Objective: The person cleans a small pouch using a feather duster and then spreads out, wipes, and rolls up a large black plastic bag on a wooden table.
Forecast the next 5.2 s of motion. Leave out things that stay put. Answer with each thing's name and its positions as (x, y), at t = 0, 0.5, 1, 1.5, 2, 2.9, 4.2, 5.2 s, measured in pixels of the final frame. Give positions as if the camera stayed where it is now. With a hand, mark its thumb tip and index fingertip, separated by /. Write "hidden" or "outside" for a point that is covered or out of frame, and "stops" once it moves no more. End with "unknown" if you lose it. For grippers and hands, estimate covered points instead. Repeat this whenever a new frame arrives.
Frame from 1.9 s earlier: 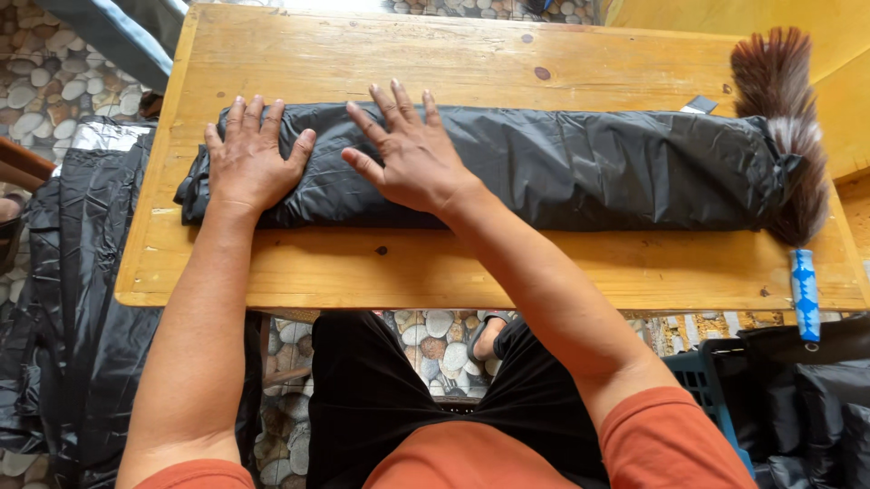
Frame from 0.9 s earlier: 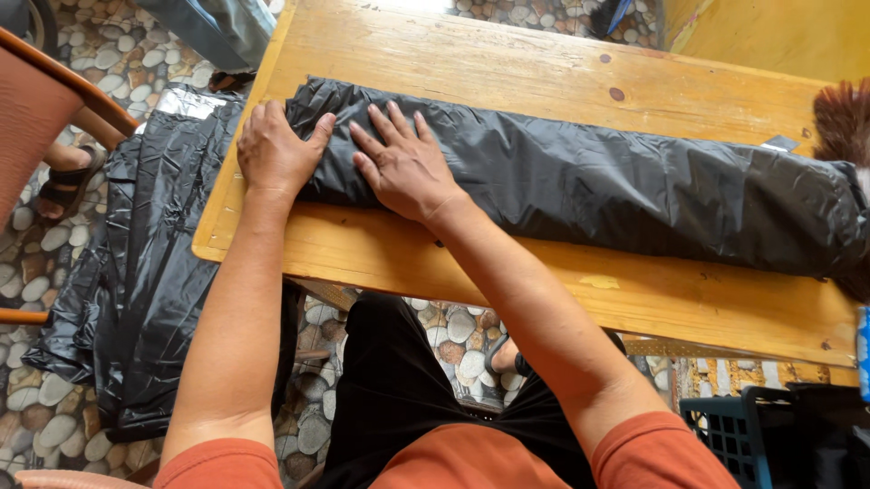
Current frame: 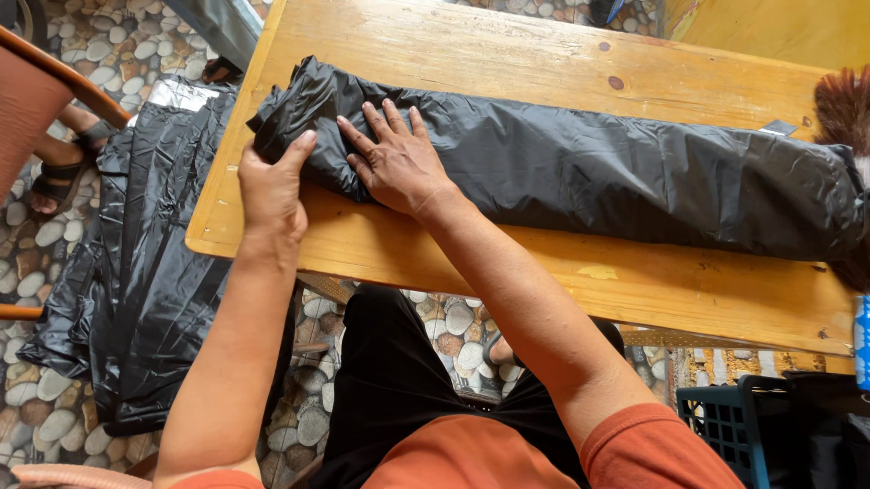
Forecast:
large black plastic bag: (555, 166) (562, 169) (580, 174) (583, 176) (579, 178) (593, 173) (609, 178) (632, 181)
left hand: (324, 133)/(288, 125) (327, 141)/(301, 126) (349, 168)/(345, 117) (360, 160)/(371, 141) (362, 166)/(373, 140) (383, 186)/(376, 149) (390, 174)/(356, 143) (418, 202)/(408, 139)
right hand: (350, 166)/(339, 126) (352, 169)/(339, 123) (369, 156)/(365, 145) (361, 86)/(415, 117) (362, 96)/(386, 116) (376, 105)/(384, 83) (383, 147)/(380, 105) (418, 112)/(421, 99)

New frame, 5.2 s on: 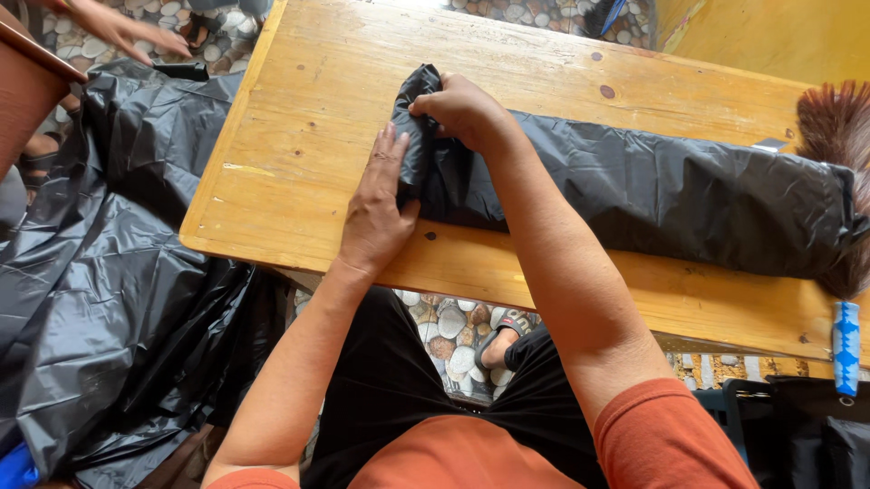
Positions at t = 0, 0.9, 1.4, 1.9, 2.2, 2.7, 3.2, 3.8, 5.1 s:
large black plastic bag: (618, 186) (620, 185) (622, 184) (620, 184) (606, 187) (588, 189) (585, 186) (578, 192) (608, 179)
left hand: (411, 202)/(403, 140) (426, 191)/(435, 155) (423, 149)/(422, 127) (466, 150)/(449, 117) (468, 154)/(452, 119) (473, 157)/(445, 120) (467, 161)/(446, 115) (467, 162)/(445, 116) (447, 153)/(442, 120)
right hand: (413, 115)/(416, 103) (443, 154)/(430, 95) (433, 200)/(436, 113) (481, 193)/(489, 145) (658, 199)/(680, 166) (720, 211)/(717, 179) (736, 185)/(774, 189) (729, 180)/(759, 183) (459, 188)/(469, 139)

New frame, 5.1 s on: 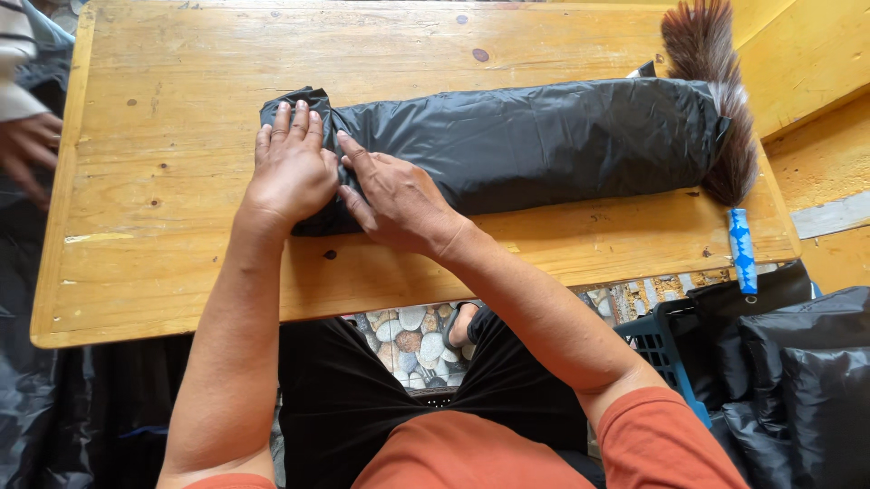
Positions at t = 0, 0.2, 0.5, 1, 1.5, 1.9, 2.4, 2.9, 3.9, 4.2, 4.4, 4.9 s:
large black plastic bag: (496, 149) (496, 151) (496, 154) (497, 151) (527, 148) (531, 148) (533, 147) (533, 142) (506, 165) stops
left hand: (328, 161)/(315, 125) (330, 154)/(314, 124) (312, 147)/(322, 129) (327, 156)/(268, 158) (358, 147)/(329, 127) (363, 115)/(349, 85) (384, 128)/(379, 102) (405, 119)/(394, 105) (391, 140)/(366, 108) stops
right hand: (342, 199)/(336, 144) (337, 196)/(329, 151) (316, 213)/(314, 174) (326, 207)/(325, 181) (335, 193)/(354, 177) (355, 183)/(389, 191) (366, 190)/(379, 145) (376, 223)/(398, 178) (546, 165)/(539, 130) (632, 157)/(619, 119) (634, 147)/(616, 94) (616, 119)/(653, 134)

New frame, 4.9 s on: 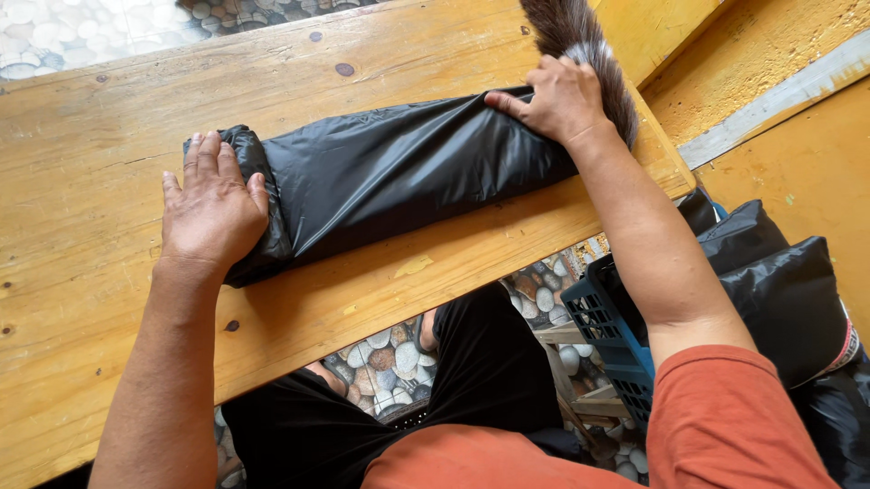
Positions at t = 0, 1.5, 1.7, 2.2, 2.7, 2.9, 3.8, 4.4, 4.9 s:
large black plastic bag: (394, 170) (399, 154) (398, 154) (404, 149) (384, 162) (371, 163) (394, 164) stops
right hand: (492, 100)/(534, 104) (551, 106)/(548, 101) (539, 119)/(553, 110) (555, 83)/(548, 80) (516, 113)/(532, 89) (519, 118)/(526, 101) (472, 104)/(500, 88) (471, 86)/(521, 110) (467, 93)/(503, 98)

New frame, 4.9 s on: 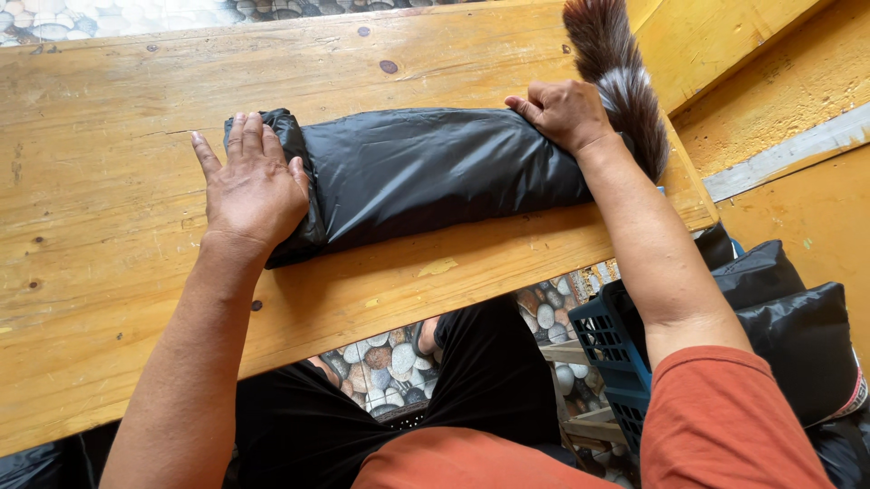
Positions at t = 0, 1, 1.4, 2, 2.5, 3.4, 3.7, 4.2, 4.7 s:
large black plastic bag: (424, 170) (441, 174) (442, 175) (409, 169) (389, 170) (393, 168) (392, 167) stops
right hand: (507, 105)/(540, 115) (566, 146)/(570, 139) (560, 150)/(580, 139) (531, 126)/(531, 129) (515, 122)/(521, 131) (498, 127)/(507, 128) (497, 132)/(498, 119) (504, 146)/(497, 127) (496, 153)/(571, 109)

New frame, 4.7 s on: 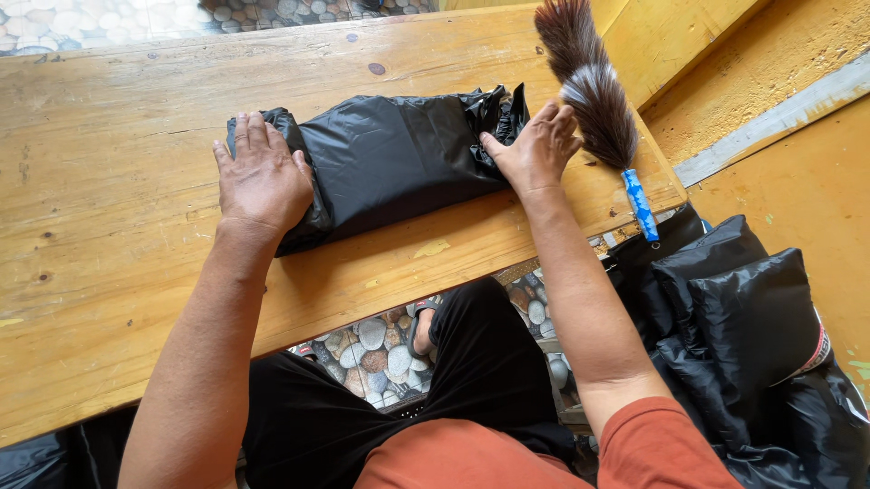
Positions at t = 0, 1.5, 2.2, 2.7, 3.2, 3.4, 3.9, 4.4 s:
large black plastic bag: (381, 162) (368, 163) (362, 161) (362, 161) (368, 162) (368, 162) (353, 165) (347, 171)
left hand: (301, 161)/(271, 136) (303, 161)/(271, 128) (304, 160)/(274, 135) (291, 174)/(297, 103) (320, 176)/(376, 160) (321, 176)/(376, 162) (326, 180)/(376, 163) (329, 178)/(376, 165)
right hand: (483, 145)/(549, 101) (487, 136)/(496, 106) (430, 155)/(429, 128) (428, 151)/(431, 124) (454, 138)/(440, 119) (451, 146)/(481, 108) (437, 140)/(448, 101) (402, 137)/(407, 135)

